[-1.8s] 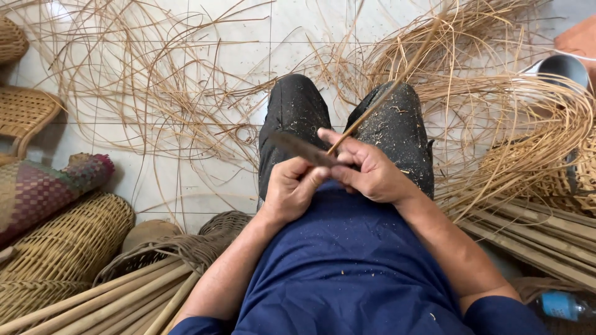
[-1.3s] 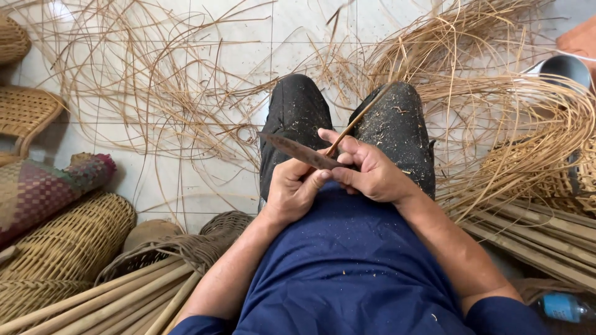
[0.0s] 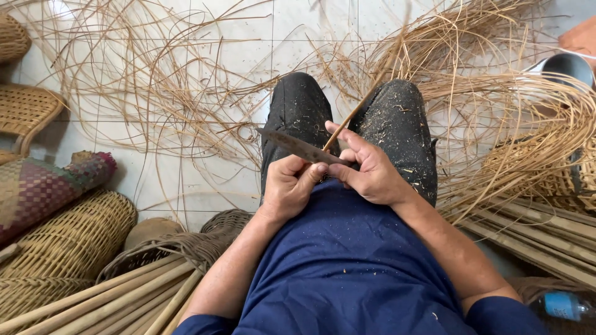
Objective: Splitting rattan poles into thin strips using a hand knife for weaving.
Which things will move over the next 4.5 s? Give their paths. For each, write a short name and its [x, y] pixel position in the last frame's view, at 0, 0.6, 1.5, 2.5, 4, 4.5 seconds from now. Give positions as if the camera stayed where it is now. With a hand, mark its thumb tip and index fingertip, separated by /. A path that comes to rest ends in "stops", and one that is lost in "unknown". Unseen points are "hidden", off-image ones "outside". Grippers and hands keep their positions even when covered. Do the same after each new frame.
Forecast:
dark metal knife: [316, 155] [327, 155] [321, 156] [321, 157] [333, 158] [372, 136]
long thin rattan strip: [374, 87] [392, 93] [388, 91] [387, 91] [412, 101] [397, 99]
left hand: [325, 166]/[326, 166] [314, 153]/[323, 163] [321, 168]/[324, 165] [316, 170]/[328, 162] [312, 173]/[318, 176] [320, 172]/[324, 173]
right hand: [329, 171]/[326, 125] [343, 174]/[342, 146] [335, 173]/[332, 131] [336, 173]/[327, 146] [354, 176]/[338, 146] [371, 147]/[359, 121]

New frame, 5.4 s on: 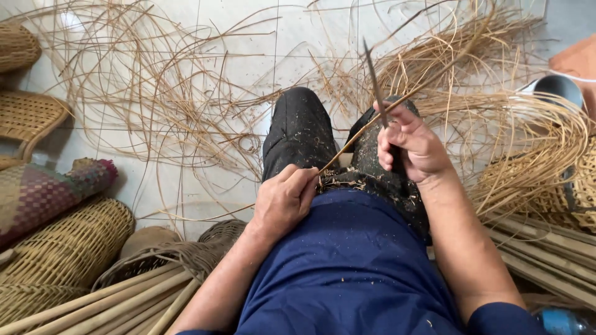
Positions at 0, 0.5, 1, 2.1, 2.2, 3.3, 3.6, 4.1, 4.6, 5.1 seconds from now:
dark metal knife: [383, 115] [381, 117] [373, 123] [327, 177] [347, 156] [340, 151] [339, 153] [323, 167] [322, 169] [369, 108]
long thin rattan strip: [396, 104] [386, 103] [399, 100] [394, 102] [400, 104] [390, 96] [382, 101] [385, 106] [367, 93] [377, 97]
left hand: [315, 178]/[318, 172] [314, 182]/[319, 179] [312, 183]/[317, 182] [324, 185]/[323, 191] [323, 186]/[325, 189] [324, 183]/[331, 177] [326, 178]/[330, 174] [323, 176]/[323, 178] [318, 178]/[318, 179] [311, 181]/[316, 186]
right hand: [388, 134]/[380, 103] [384, 134]/[377, 105] [378, 143]/[369, 114] [343, 190]/[326, 162] [358, 174]/[343, 144] [351, 165]/[340, 143] [352, 166]/[342, 140] [340, 180]/[322, 153] [334, 182]/[319, 158] [373, 131]/[369, 105]

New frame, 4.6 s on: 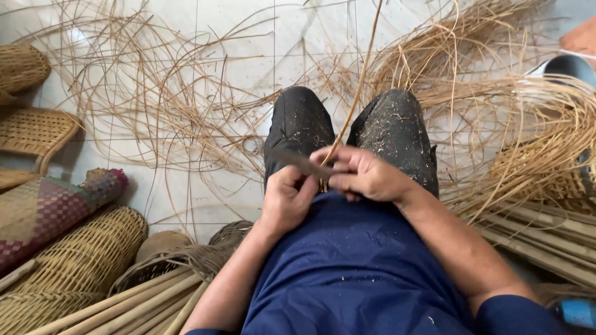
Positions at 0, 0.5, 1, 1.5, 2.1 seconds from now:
dark metal knife: [319, 170] [362, 106] [326, 163] [319, 166] [316, 169]
long thin rattan strip: [359, 91] [369, 95] [373, 95] [374, 98] [369, 97]
left hand: [315, 179]/[315, 180] [309, 183]/[315, 188] [316, 193]/[322, 187] [334, 178]/[334, 175] [330, 182]/[330, 175]
right hand: [331, 182]/[315, 159] [367, 128]/[362, 103] [340, 176]/[324, 152] [337, 179]/[323, 147] [334, 185]/[318, 147]

